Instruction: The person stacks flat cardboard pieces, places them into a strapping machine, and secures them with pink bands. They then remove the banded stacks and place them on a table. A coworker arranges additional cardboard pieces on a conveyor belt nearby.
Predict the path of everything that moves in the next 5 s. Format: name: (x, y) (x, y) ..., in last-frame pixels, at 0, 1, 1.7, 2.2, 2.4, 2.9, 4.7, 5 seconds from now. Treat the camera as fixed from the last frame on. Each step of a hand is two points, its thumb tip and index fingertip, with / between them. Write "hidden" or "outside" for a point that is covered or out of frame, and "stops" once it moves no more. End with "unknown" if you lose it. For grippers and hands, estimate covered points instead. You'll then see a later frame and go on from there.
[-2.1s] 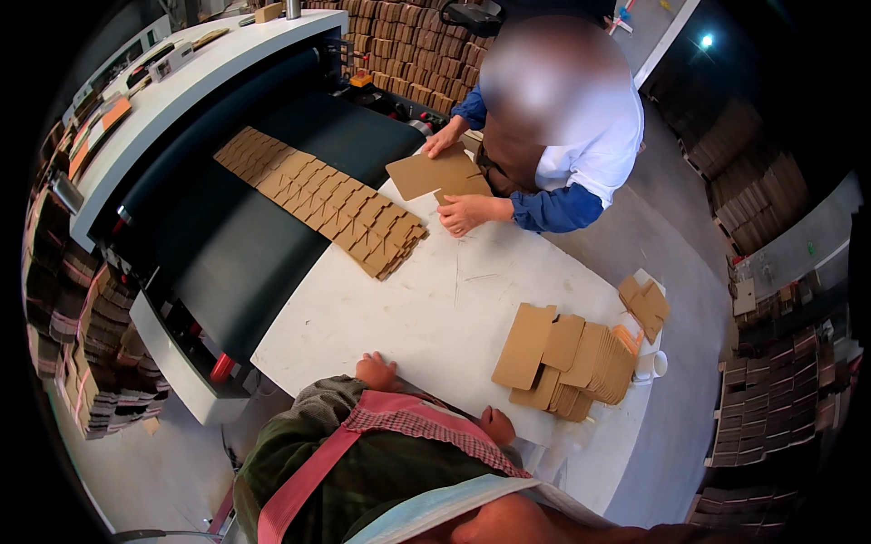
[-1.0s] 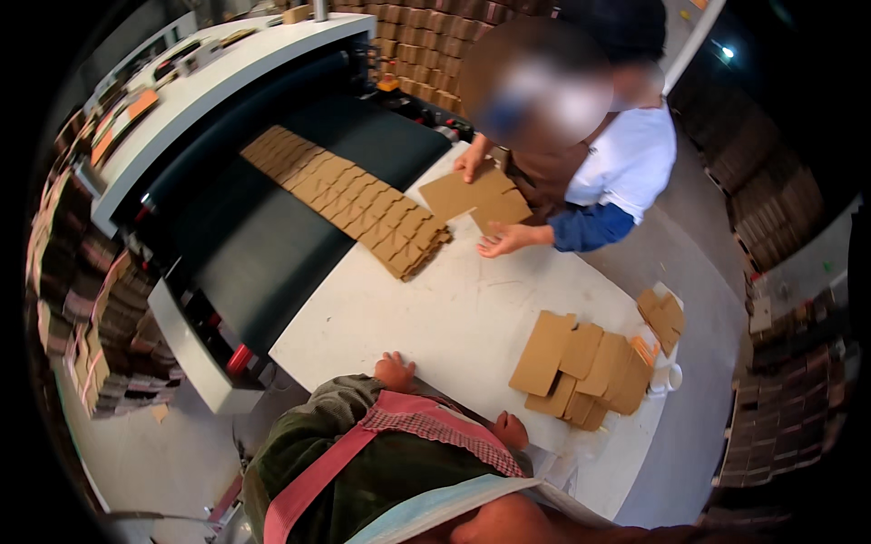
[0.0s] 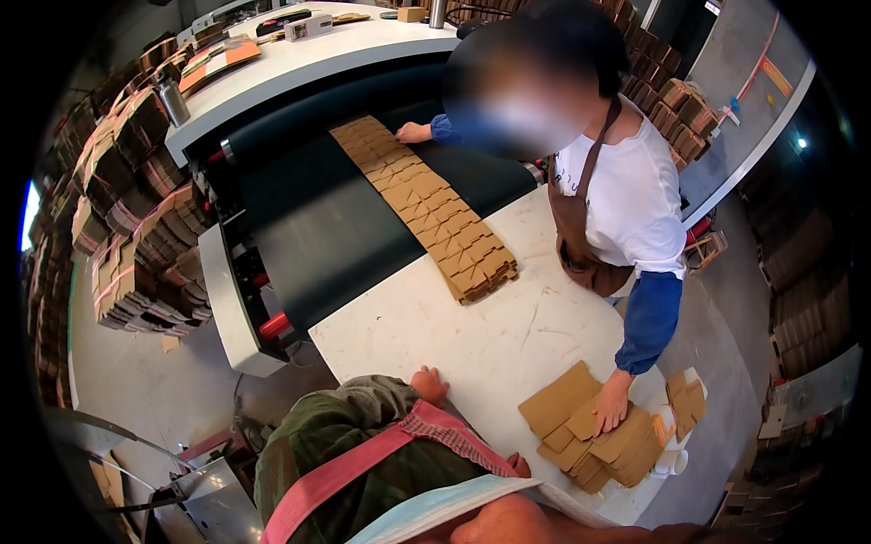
right hand: (513, 455)/(511, 465) (512, 454)/(509, 463) (502, 460)/(502, 469) (516, 478)/(519, 483) (518, 475)/(519, 481) (524, 470)/(524, 475) stops

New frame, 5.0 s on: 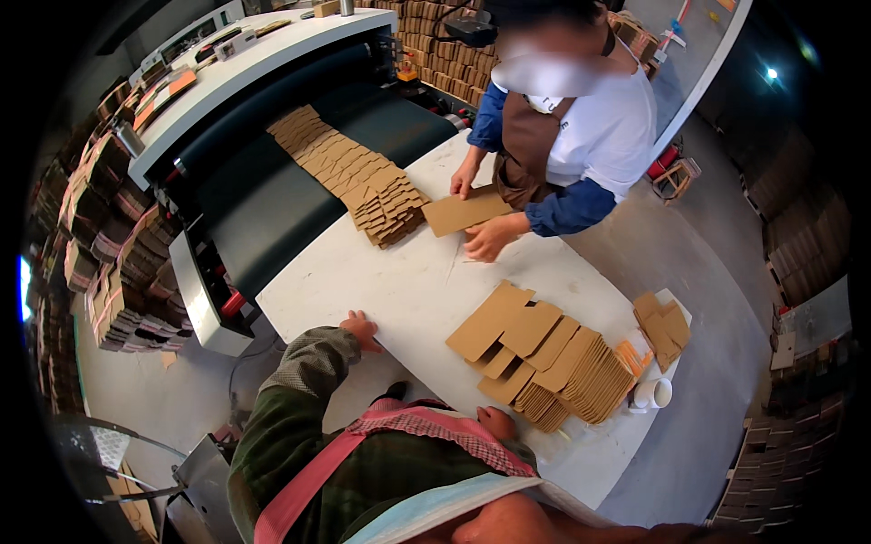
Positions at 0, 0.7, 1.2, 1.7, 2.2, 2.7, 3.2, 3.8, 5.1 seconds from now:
right hand: (479, 410)/(484, 418) (480, 410)/(483, 419) (480, 410)/(482, 421) (480, 410)/(481, 421) (479, 411)/(481, 422) (479, 411)/(480, 422) (479, 410)/(481, 421) (479, 410)/(481, 421) (460, 395)/(463, 399)

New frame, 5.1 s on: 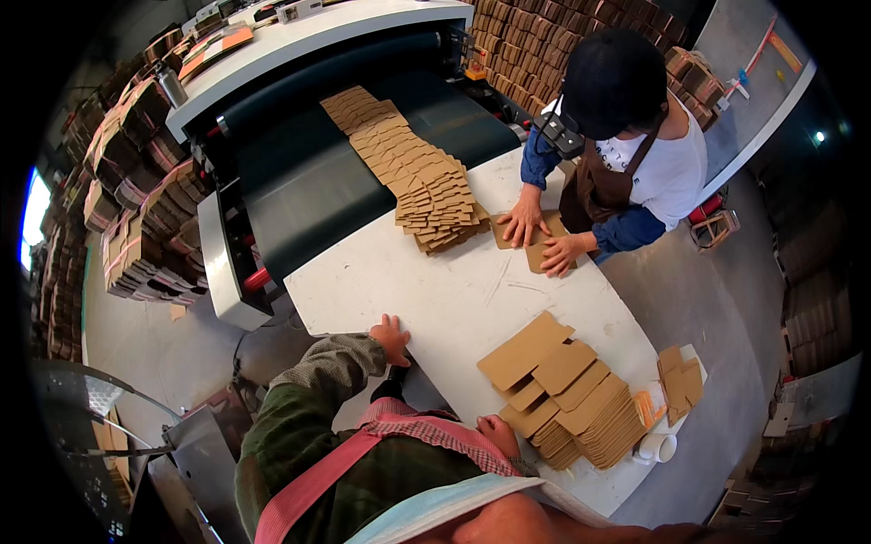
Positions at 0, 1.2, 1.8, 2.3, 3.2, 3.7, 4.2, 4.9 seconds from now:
stack of flat cardboard pieces: (425, 188) (422, 190) (413, 187) (441, 295) (452, 260) (461, 273) (442, 262) (550, 381)
left hand: (406, 363)/(404, 332) (391, 154)/(384, 143) (414, 156)/(400, 144) (423, 250)/(419, 217) (424, 240)/(442, 260) (430, 239)/(430, 249) (409, 262)/(421, 266) (505, 331)/(511, 323)
right hand: (479, 418)/(480, 420) (460, 218)/(460, 220) (432, 200)/(427, 206) (488, 348)/(480, 341) (489, 287)/(488, 266) (493, 269)/(478, 273) (473, 265)/(478, 262) (577, 453)/(586, 443)

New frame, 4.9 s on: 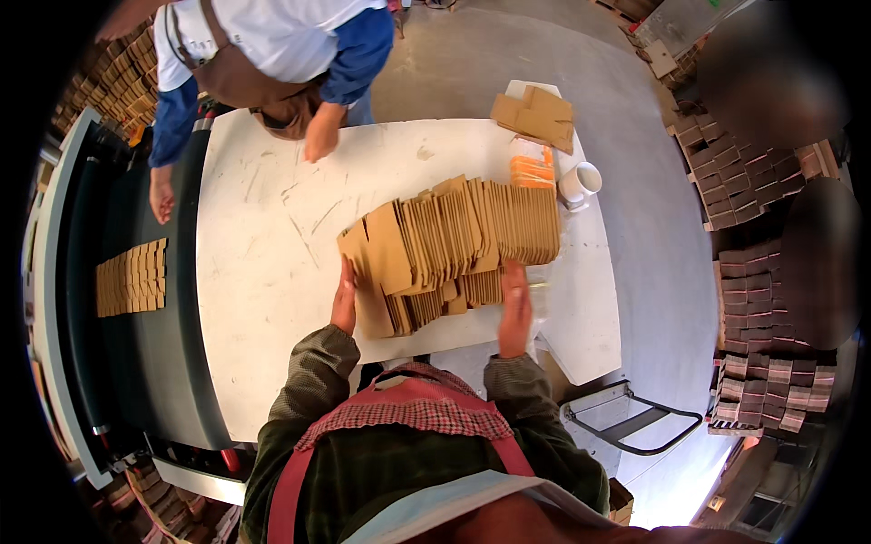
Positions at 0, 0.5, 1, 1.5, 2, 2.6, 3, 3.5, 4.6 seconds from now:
stack of flat cardboard pieces: (429, 252) (409, 250) (387, 253) (376, 289) (375, 305) (368, 309) (372, 320) (331, 341) outside
left hand: (345, 276)/(347, 256) (328, 263)/(338, 249) (310, 267)/(322, 260) (281, 280)/(307, 288) (310, 295)/(319, 288) (304, 281)/(320, 295) (297, 286)/(316, 300) (297, 369)/(259, 344) outside
right hand: (517, 281)/(515, 261) (518, 218)/(492, 214) (466, 225)/(454, 222) (442, 238)/(425, 260) (421, 259)/(431, 255) (405, 249)/(412, 259) (417, 259)/(424, 265) (369, 304)/(357, 279) outside

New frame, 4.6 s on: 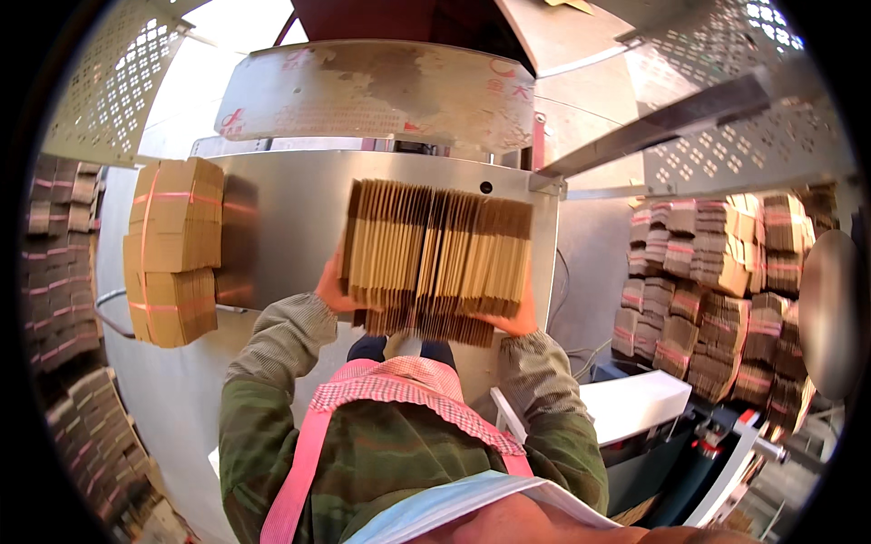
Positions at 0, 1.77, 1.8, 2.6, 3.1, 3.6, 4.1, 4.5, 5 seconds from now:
stack of flat cardboard pieces: (435, 258) (403, 226) (392, 224) (393, 222) (376, 227) (390, 237) (381, 236) (390, 224) (379, 226)
left hand: (379, 302)/(367, 238) (364, 272)/(337, 194) (361, 270)/(335, 186) (399, 260)/(397, 206) (536, 203)/(520, 190) (541, 200)/(533, 175) (552, 207)/(550, 178) (461, 265)/(443, 216) (365, 253)/(345, 203)
right hand: (473, 314)/(503, 261) (423, 288)/(424, 268) (412, 293)/(411, 275) (416, 220)/(464, 186) (437, 281)/(443, 250) (475, 291)/(483, 264) (472, 284)/(481, 258) (455, 241)/(449, 223) (462, 218)/(442, 230)

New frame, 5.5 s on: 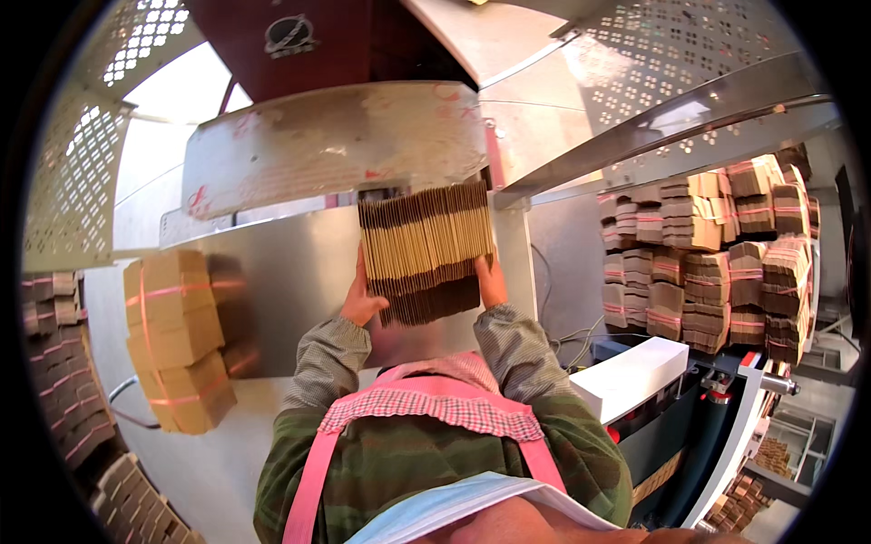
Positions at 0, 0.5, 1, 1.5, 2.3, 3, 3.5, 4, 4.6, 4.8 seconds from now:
stack of flat cardboard pieces: (426, 250) (448, 215) (448, 185) (445, 185) (459, 185) (464, 185) (463, 182) (463, 174) (277, 284) (249, 313)
left hand: (386, 301)/(364, 243) (435, 254)/(409, 225) (430, 222)/(410, 203) (428, 219)/(413, 205) (440, 219)/(417, 197) (445, 222)/(411, 193) (450, 219)/(418, 187) (450, 216)/(425, 188) (367, 316)/(363, 303) (346, 371)/(346, 356)
right hand: (476, 255)/(481, 236) (474, 256)/(505, 225) (473, 223)/(497, 212) (471, 226)/(495, 216) (475, 227)/(497, 217) (479, 231)/(499, 218) (481, 230)/(498, 211) (482, 224)/(499, 204) (345, 311)/(316, 300) (308, 325)/(278, 317)

